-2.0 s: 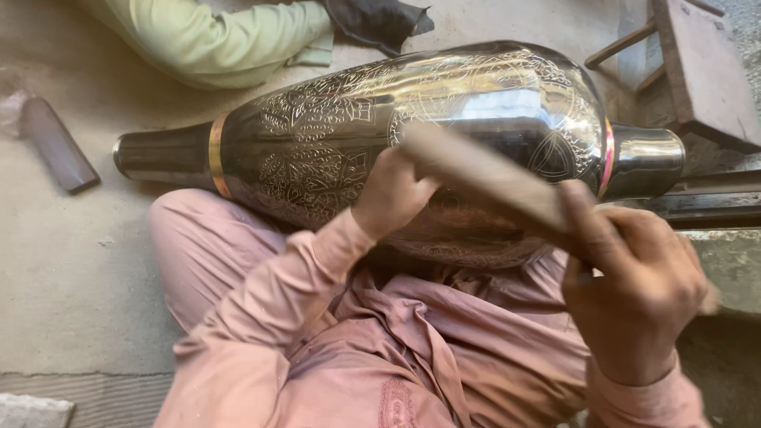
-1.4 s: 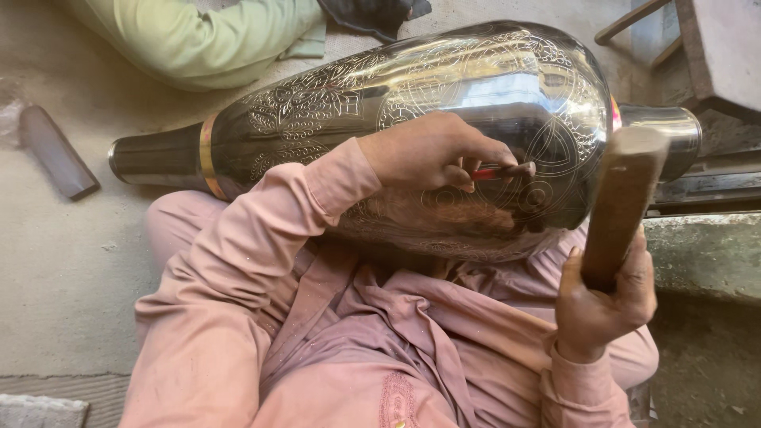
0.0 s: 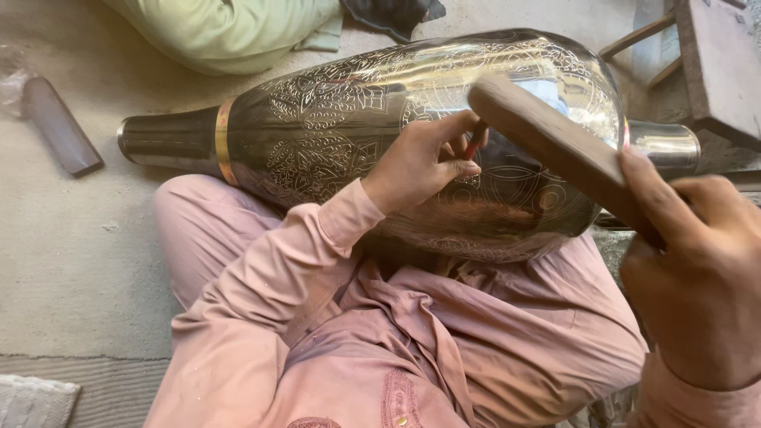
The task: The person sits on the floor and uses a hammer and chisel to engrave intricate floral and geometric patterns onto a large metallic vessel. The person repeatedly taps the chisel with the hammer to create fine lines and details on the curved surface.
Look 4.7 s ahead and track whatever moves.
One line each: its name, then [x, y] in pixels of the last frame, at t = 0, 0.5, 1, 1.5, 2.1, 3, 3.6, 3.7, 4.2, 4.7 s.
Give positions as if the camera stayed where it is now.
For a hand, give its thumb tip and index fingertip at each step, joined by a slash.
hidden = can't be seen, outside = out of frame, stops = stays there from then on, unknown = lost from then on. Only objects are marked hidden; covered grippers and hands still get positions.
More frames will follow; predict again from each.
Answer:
wooden mallet stick: [594, 169] [599, 229] [597, 198] [538, 131] [548, 184] [621, 190] [506, 158] [505, 185] [569, 135] [598, 207]
small chisel with red band: [474, 143] [503, 154] [495, 155] [442, 150] [439, 155] [500, 156] [410, 166] [418, 162] [460, 144] [493, 165]
left hand: [479, 167]/[484, 133] [483, 176]/[517, 150] [482, 175]/[513, 145] [460, 165]/[445, 146] [457, 168]/[441, 137] [482, 175]/[513, 139] [439, 171]/[416, 158] [436, 177]/[417, 162] [469, 170]/[472, 142] [478, 176]/[512, 155]
right hand: [665, 218]/[645, 166] [596, 273]/[621, 234] [642, 236]/[666, 200] [611, 158]/[570, 124] [631, 234]/[606, 191] [636, 241]/[653, 194] [560, 182]/[540, 143] [519, 180]/[493, 143] [646, 207]/[626, 152] [618, 257]/[633, 218]

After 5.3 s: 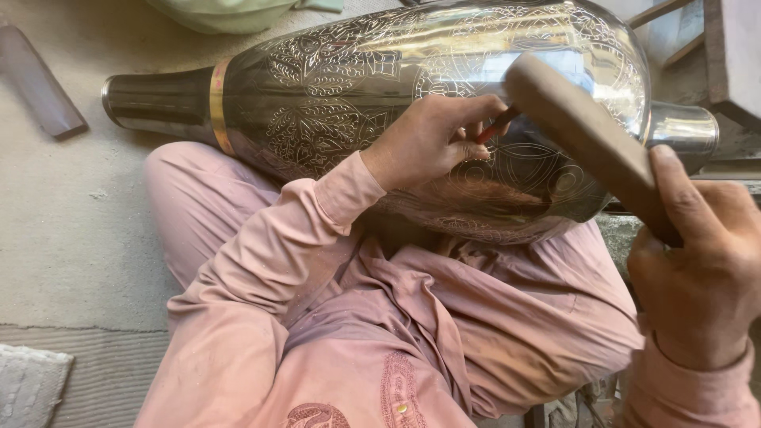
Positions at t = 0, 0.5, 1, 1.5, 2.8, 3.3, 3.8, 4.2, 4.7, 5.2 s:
wooden mallet stick: [606, 155] [540, 137] [536, 170] [615, 174] [521, 207] [576, 146] [595, 184] [589, 164] [538, 140] [499, 233]
small chisel with red band: [495, 126] [438, 138] [466, 135] [496, 131] hidden [463, 130] [487, 130] [471, 139] [444, 141] [408, 174]
left hand: [487, 147]/[509, 116] [461, 148]/[446, 132] [456, 149]/[449, 131] [483, 156]/[512, 121] [432, 166]/[419, 156] [475, 157]/[475, 139] [486, 160]/[510, 126] [475, 156]/[488, 125] [462, 156]/[459, 120] [439, 169]/[416, 160]
right hand: [680, 215]/[685, 166] [584, 149]/[565, 103] [619, 201]/[590, 164] [675, 229]/[684, 184] [474, 180]/[437, 138] [671, 222]/[638, 172] [637, 242]/[643, 195] [673, 213]/[669, 162] [612, 156]/[574, 115] [445, 233]/[428, 174]

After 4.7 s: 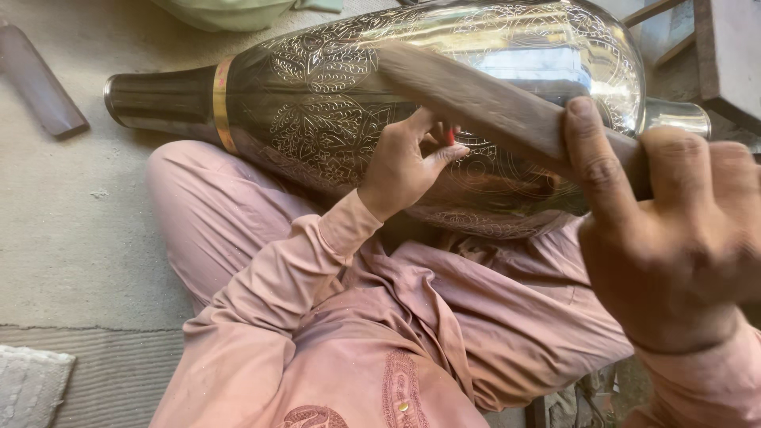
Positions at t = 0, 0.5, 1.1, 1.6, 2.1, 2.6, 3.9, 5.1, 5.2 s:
wooden mallet stick: [547, 131] [512, 221] [598, 151] [586, 153] [566, 166] [553, 225] [575, 178] [520, 255] [522, 280]
small chisel with red band: [449, 136] [413, 170] [469, 128] [478, 134] [461, 141] [506, 193] [435, 144] [492, 213] [489, 218]
left hand: [467, 151]/[465, 115] [443, 165]/[421, 155] [469, 155]/[479, 107] [477, 151]/[492, 115] [473, 158]/[479, 112] [476, 188]/[521, 193] [455, 163]/[442, 138] [469, 199]/[480, 210] [467, 204]/[478, 212]
right hand: [621, 145]/[583, 105] [457, 222]/[440, 163] [668, 202]/[651, 159] [675, 219]/[664, 162] [644, 215]/[633, 167] [498, 261]/[550, 247] [606, 219]/[597, 183] [508, 277]/[549, 272] [500, 272]/[540, 272]

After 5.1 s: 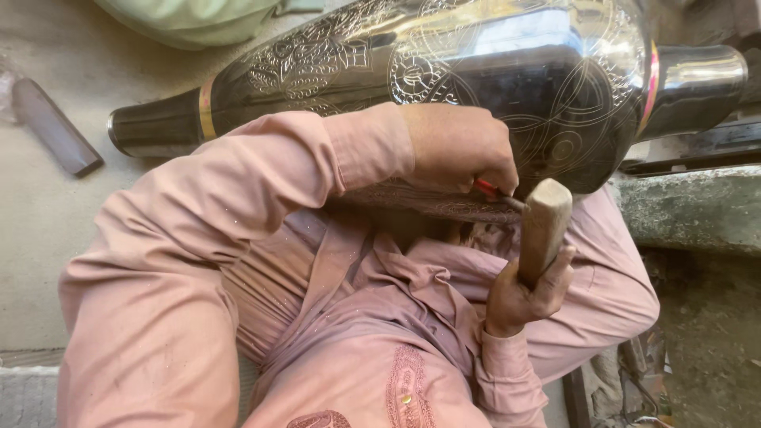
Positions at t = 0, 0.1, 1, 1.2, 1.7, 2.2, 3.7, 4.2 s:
wooden mallet stick: [541, 235] [546, 263] [526, 221] [540, 199] [536, 147] [504, 150] [580, 199] [542, 157]
small chisel with red band: [497, 195] [495, 200] [423, 153] [412, 143] [418, 138] hidden [468, 149] [410, 148]
left hand: [470, 182]/[484, 193] [469, 188]/[482, 195] [442, 167]/[439, 149] [430, 153]/[415, 133] [439, 148]/[419, 125] [433, 152]/[418, 134] [458, 162]/[473, 140] [435, 157]/[414, 143]
right hand: [531, 260]/[575, 251] [522, 256]/[565, 252] [478, 241]/[529, 224] [494, 238]/[535, 212] [588, 167]/[584, 132] [524, 153]/[472, 97] [623, 235]/[620, 200] [606, 180]/[569, 144]

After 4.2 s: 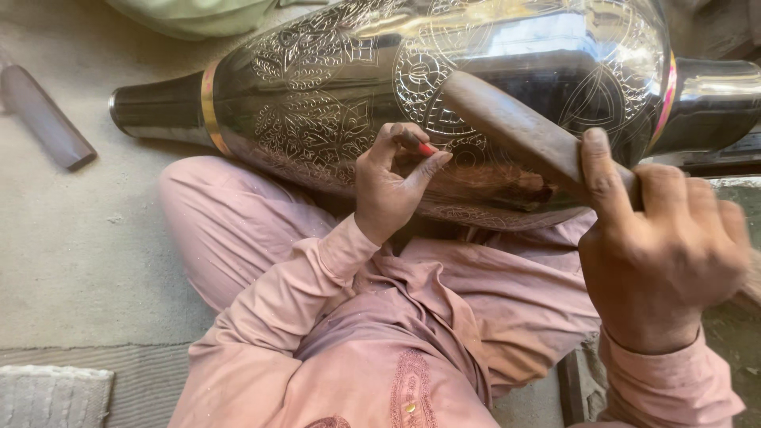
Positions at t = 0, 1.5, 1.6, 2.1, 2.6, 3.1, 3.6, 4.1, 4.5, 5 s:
wooden mallet stick: [565, 160] [597, 201] [535, 200] [529, 215] [578, 201] [586, 218] [562, 177] [562, 212] [595, 263] [561, 221]
small chisel with red band: [419, 145] [422, 154] [428, 155] [459, 160] [492, 166] [494, 170] [416, 158] [458, 175] [497, 191] [490, 107]
left hand: [445, 156]/[423, 140] [447, 168]/[433, 155] [438, 168]/[423, 157] [420, 175]/[413, 159] [471, 180]/[507, 158] [478, 187]/[504, 165] [441, 168]/[419, 152] [451, 171]/[459, 149] [484, 195]/[510, 189] [476, 138]/[505, 97]
right hand: [637, 188]/[598, 147] [615, 219]/[637, 198] [605, 211]/[594, 181] [490, 192]/[445, 128] [605, 250]/[621, 212] [625, 251]/[643, 237] [631, 233]/[618, 180] [643, 247]/[611, 209] [604, 271]/[617, 268] [527, 267]/[576, 230]

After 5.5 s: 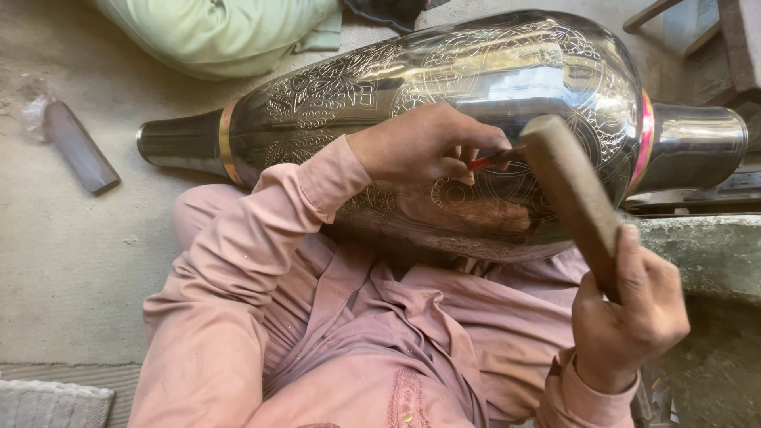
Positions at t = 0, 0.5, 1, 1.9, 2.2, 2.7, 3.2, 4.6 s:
wooden mallet stick: [583, 214] [592, 221] [580, 193] [602, 197] [592, 233] [640, 192] [535, 147] [563, 252]
small chisel with red band: [491, 159] [497, 171] [402, 144] [480, 147] [494, 175] [484, 148] [408, 153] [493, 207]
left hand: [477, 177]/[520, 152] [471, 183]/[517, 161] [432, 156]/[405, 141] [471, 168]/[507, 137] [472, 181]/[522, 176] [470, 167]/[496, 148] [431, 162]/[412, 149] [463, 202]/[496, 213]
right hand: [606, 259]/[636, 231] [588, 259]/[625, 236] [601, 189]/[569, 154] [648, 235]/[641, 186] [607, 274]/[628, 249] [629, 233]/[671, 202] [478, 136]/[463, 87] [547, 277]/[585, 266]

